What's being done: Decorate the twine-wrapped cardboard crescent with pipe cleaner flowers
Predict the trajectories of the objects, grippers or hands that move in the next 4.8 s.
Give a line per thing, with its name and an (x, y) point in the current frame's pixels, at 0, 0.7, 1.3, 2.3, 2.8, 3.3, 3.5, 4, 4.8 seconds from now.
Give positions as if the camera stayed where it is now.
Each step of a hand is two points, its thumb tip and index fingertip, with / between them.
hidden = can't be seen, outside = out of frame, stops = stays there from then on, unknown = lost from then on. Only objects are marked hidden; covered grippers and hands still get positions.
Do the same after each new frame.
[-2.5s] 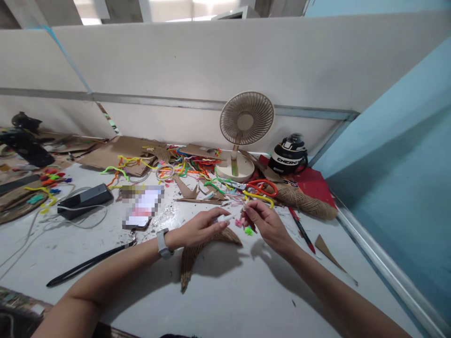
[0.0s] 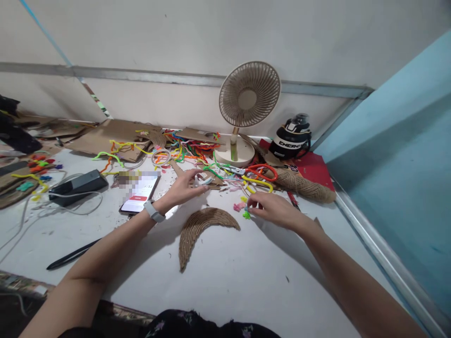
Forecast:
thin roll of white tape: hidden hidden hidden hidden (164, 156) (161, 146) (146, 126) (210, 200) hidden
left hand: (209, 186)/(206, 172) (180, 156)/(170, 141) (178, 155)/(172, 144) (133, 133)/(122, 119) (168, 156)/(166, 153) (164, 151)/(163, 153) (163, 142)/(161, 142) (218, 213)/(213, 213) (219, 220)/(223, 214)
right hand: (251, 207)/(249, 208) (251, 183)/(250, 185) (271, 179)/(271, 177) (257, 177)/(259, 173) (263, 183)/(261, 183) (261, 186)/(257, 186) (259, 188)/(255, 187) (239, 216)/(230, 208) (230, 217)/(231, 226)

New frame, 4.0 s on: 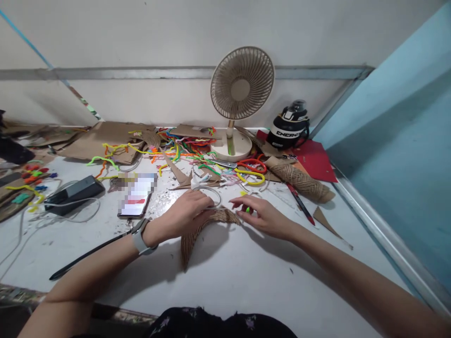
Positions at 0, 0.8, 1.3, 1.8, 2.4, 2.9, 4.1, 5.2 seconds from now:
twine-wrapped cardboard crescent: (195, 230) (195, 230) (198, 221) (197, 236) (199, 241) stops
thin roll of white tape: (207, 198) hidden hidden hidden (200, 201) stops
left hand: (216, 211)/(212, 212) (218, 217)/(222, 211) (190, 214)/(191, 211) (200, 215)/(198, 214) (210, 214)/(215, 209) stops
right hand: (238, 212)/(229, 204) (229, 215)/(230, 222) (224, 224)/(216, 198) (222, 219)/(208, 199) (226, 211)/(226, 216) (228, 210)/(230, 217) (230, 208)/(232, 215) (230, 211)/(224, 211)

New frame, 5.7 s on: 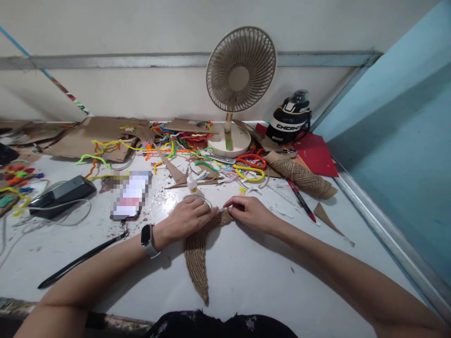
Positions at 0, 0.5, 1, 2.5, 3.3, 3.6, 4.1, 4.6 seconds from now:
right hand: (230, 208)/(225, 210) (232, 212)/(224, 211) (232, 213)/(227, 214) (230, 215)/(233, 218) (230, 215)/(236, 218) (234, 211)/(234, 215) (231, 237)/(225, 216) (226, 246)/(224, 219)

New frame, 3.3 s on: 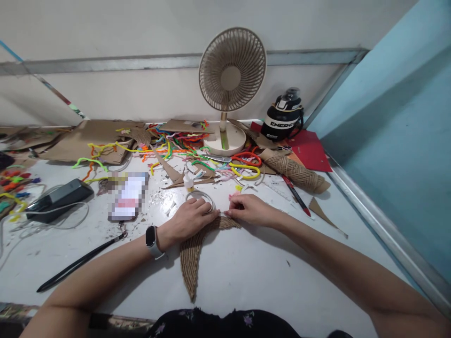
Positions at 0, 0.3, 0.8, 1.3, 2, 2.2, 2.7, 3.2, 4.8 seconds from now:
twine-wrapped cardboard crescent: (192, 244) (192, 244) (192, 244) (192, 241) (221, 249) (220, 251) (216, 250) stops
thin roll of white tape: (200, 203) (200, 204) (200, 203) (201, 202) (195, 208) (193, 204) (191, 203) (192, 207) (188, 206)
scissors with red and yellow handles: (237, 164) (237, 164) (237, 164) (237, 164) (237, 164) (237, 164) (237, 164) (237, 163) (273, 209)
left hand: (211, 218)/(218, 212) (210, 218)/(218, 213) (211, 219)/(219, 212) (210, 218)/(220, 213) (207, 219)/(217, 206) (206, 215)/(215, 203) (203, 214)/(206, 211) (204, 214)/(207, 213) (207, 210)/(204, 213)
right hand: (227, 213)/(232, 216) (230, 208)/(230, 212) (228, 234)/(222, 214) (224, 243)/(221, 217) (231, 221)/(220, 203) (222, 236)/(217, 208) (241, 191)/(232, 176) (246, 171)/(241, 162) (276, 193)/(279, 222)

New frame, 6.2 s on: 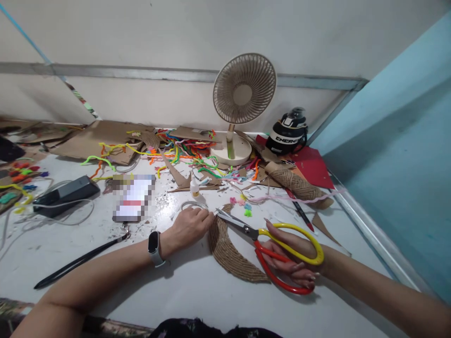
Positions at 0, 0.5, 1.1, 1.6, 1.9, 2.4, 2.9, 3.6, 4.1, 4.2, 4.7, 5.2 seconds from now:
twine-wrapped cardboard crescent: (224, 251) (224, 251) (224, 251) (224, 259) (210, 260) (201, 248) (200, 245) (197, 237) (197, 246) stops
thin roll of white tape: (191, 210) (190, 214) (200, 216) (211, 230) (199, 232) (192, 227) (188, 218) (171, 216) (199, 204) (199, 204) (198, 203) (197, 198)
scissors with red and yellow handles: (262, 238) (262, 238) (261, 238) (271, 207) (267, 197) stops
left hand: (208, 215)/(208, 220) (207, 216)/(205, 223) (215, 228)/(218, 223) (219, 250)/(226, 246) (208, 255)/(216, 250) (192, 248)/(202, 245) (191, 237)/(203, 234) (185, 232)/(189, 223) (210, 223)/(219, 214) (212, 225)/(218, 214) (214, 226)/(217, 212) (217, 231)/(220, 209)

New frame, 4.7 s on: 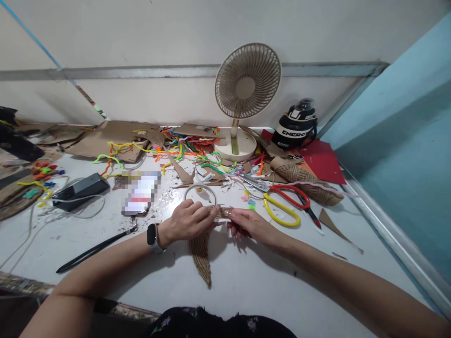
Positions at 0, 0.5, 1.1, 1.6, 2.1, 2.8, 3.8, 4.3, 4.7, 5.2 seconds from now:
left hand: (217, 221)/(219, 208) (219, 226)/(222, 205) (214, 209)/(218, 204) (212, 211)/(217, 207) (211, 214)/(216, 207) (209, 211)/(213, 207) (211, 216)/(215, 213) stops
right hand: (227, 212)/(230, 226) (229, 212)/(237, 225) (230, 207)/(235, 218) (229, 210)/(233, 217) (229, 209)/(233, 217) (227, 217)/(227, 208) (227, 219)/(228, 213) stops

